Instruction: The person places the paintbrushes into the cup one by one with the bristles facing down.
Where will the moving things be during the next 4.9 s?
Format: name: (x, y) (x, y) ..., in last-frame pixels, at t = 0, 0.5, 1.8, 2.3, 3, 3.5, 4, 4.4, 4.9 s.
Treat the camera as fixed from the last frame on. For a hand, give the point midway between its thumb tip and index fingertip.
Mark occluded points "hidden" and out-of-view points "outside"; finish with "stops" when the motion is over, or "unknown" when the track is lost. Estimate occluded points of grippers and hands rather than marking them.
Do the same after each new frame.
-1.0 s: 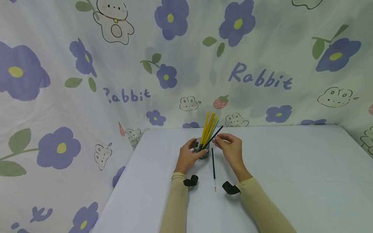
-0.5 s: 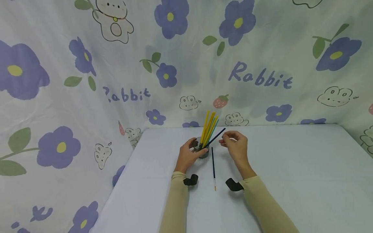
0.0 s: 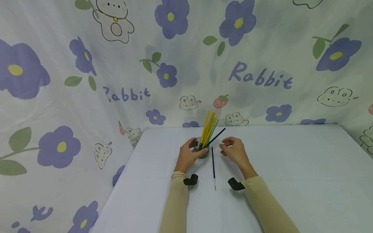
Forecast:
dark blue paintbrush: (214, 169) (214, 169) (223, 169) (225, 163) (232, 139) (232, 133) (225, 126) (216, 127) (212, 131)
right hand: (216, 144) (211, 153) (214, 166) (219, 156) (230, 136) (230, 131) (222, 124) (213, 126) (208, 130)

